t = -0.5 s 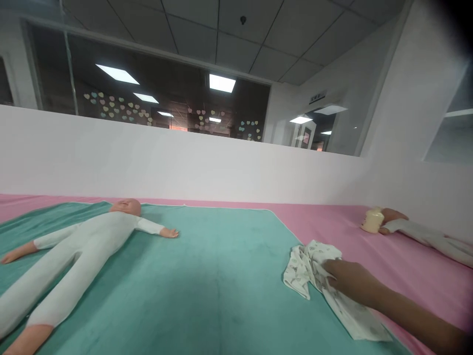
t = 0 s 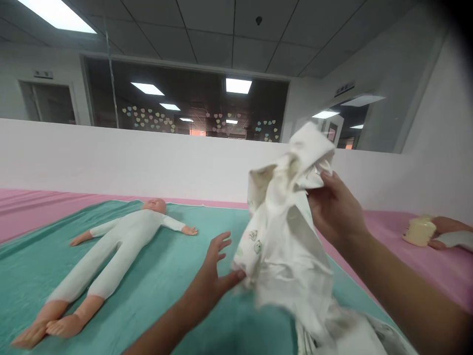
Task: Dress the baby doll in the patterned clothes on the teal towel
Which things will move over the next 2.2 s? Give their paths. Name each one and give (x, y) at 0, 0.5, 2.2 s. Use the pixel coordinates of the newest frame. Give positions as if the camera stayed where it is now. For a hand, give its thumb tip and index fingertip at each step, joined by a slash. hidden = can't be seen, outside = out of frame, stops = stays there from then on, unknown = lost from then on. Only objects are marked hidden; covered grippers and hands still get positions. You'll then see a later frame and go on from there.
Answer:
cream baby wrap top: (287, 227) (213, 256) (230, 286)
left hand: (241, 280)/(235, 244) (196, 238)/(205, 245) unknown
right hand: (319, 177)/(316, 179) (264, 227)/(263, 227) (269, 232)/(265, 229)

